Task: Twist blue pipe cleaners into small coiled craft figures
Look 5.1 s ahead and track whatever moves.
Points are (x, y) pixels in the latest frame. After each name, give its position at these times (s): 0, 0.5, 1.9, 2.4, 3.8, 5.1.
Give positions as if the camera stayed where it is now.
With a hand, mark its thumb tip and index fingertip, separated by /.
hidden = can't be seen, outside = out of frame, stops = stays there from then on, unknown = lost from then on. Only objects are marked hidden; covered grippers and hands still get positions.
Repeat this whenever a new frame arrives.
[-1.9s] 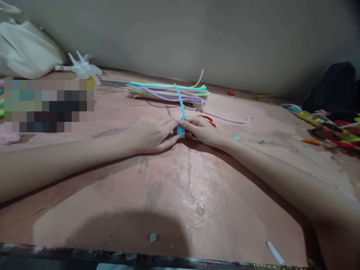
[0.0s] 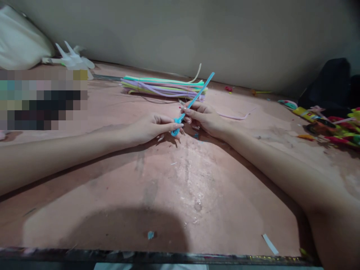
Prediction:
blue pipe cleaner: (180, 120) (181, 122) (180, 119) (179, 123) (181, 133) (181, 133)
left hand: (186, 127)/(181, 139) (179, 132)/(179, 141) (189, 125)/(180, 138) (182, 105)/(174, 127) (189, 134)/(173, 129) (191, 132)/(170, 146)
right hand: (180, 106)/(186, 116) (180, 104)/(183, 112) (178, 108)/(189, 120) (180, 113)/(182, 123) (170, 134)/(177, 138) (174, 124)/(181, 132)

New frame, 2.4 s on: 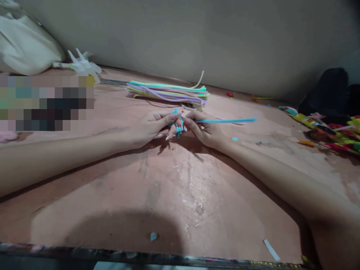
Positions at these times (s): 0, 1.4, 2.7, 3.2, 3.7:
blue pipe cleaner: (182, 127) (183, 137) (184, 137) (176, 127) (176, 129)
left hand: (186, 110)/(177, 131) (191, 138)/(176, 133) (194, 136)/(173, 149) (191, 137)/(183, 138) (177, 129)/(170, 132)
right hand: (184, 118)/(185, 127) (173, 138)/(179, 141) (178, 128)/(183, 136) (176, 115)/(189, 133) (177, 124)/(190, 141)

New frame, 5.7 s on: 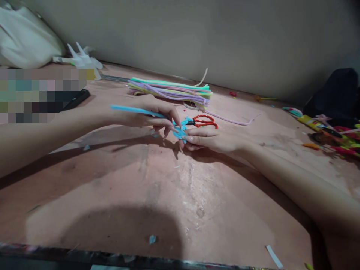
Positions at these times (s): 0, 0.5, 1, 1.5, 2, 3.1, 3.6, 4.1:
blue pipe cleaner: (179, 133) (172, 151) (177, 129) (187, 114) (181, 128) (181, 125) (182, 125) (175, 133)
left hand: (170, 129)/(177, 129) (183, 142)/(185, 146) unknown
right hand: (181, 138)/(184, 148) (177, 157)/(188, 166) (183, 139)/(182, 149) (188, 121)/(188, 133) (182, 124)/(183, 139) (188, 131)/(195, 140) (189, 133)/(192, 138) (183, 139)/(173, 145)

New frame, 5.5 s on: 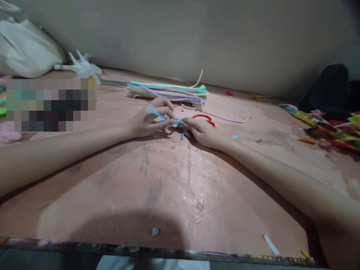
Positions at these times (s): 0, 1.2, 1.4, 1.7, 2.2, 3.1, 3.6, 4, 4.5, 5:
blue pipe cleaner: (176, 122) (175, 125) (176, 127) (176, 121) (175, 122) (176, 119) (177, 123) (179, 125) (179, 125) (181, 128)
left hand: (176, 122)/(171, 124) (183, 131)/(178, 130) (181, 127)/(179, 129) (179, 124)/(174, 128) (183, 123)/(173, 133) (183, 121)/(173, 134) (181, 124)/(181, 130) (181, 130)/(178, 126) (183, 128)/(178, 127) (179, 132)/(174, 130)
right hand: (187, 129)/(187, 133) (182, 125)/(186, 134) (181, 123)/(181, 134) (182, 126)/(186, 135) (181, 131)/(178, 135) (179, 124)/(180, 131) (179, 116)/(187, 134) (178, 118)/(189, 129) (182, 114)/(190, 131) (178, 117)/(189, 132)

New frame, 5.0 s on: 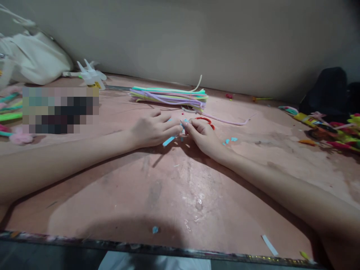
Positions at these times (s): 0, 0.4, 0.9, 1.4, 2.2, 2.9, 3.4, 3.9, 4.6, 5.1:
left hand: (179, 134)/(175, 132) (181, 134)/(173, 132) (179, 129)/(177, 125) (180, 126)/(180, 121) (183, 123)/(175, 111) (180, 122)/(181, 119) (180, 125)/(173, 134) (184, 123)/(179, 132) (183, 125)/(180, 133) (186, 120)/(173, 134)
right hand: (178, 120)/(189, 134) (183, 126)/(191, 136) (181, 129)/(183, 137) (179, 134)/(181, 142) (182, 117)/(185, 140) (182, 121)/(191, 134) (178, 130)/(180, 136) (178, 129)/(180, 137) (179, 126)/(184, 133) (178, 127)/(179, 130)

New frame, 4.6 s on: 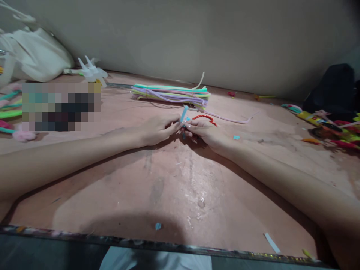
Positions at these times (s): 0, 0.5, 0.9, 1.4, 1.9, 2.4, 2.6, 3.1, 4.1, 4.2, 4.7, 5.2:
blue pipe cleaner: (182, 121) (181, 124) (180, 125) (182, 127) (184, 130) (186, 122) (184, 122) (186, 124) (181, 125) (182, 126) (183, 127) (184, 128)
left hand: (185, 123)/(181, 131) (188, 118)/(175, 132) (187, 118)/(182, 131) (181, 129)/(182, 125) (183, 132)/(179, 128) (187, 124)/(179, 132) (187, 119)/(183, 130) (188, 121)/(180, 135) unknown
right hand: (181, 123)/(186, 131) (180, 125)/(181, 127) (181, 122)/(182, 131) (183, 123)/(189, 134) (184, 129)/(183, 133) (184, 128)/(185, 129) (184, 128)/(186, 129) (185, 119)/(190, 135) (181, 122)/(183, 138) (181, 123)/(184, 139) (181, 121)/(184, 135) (180, 126)/(183, 132)

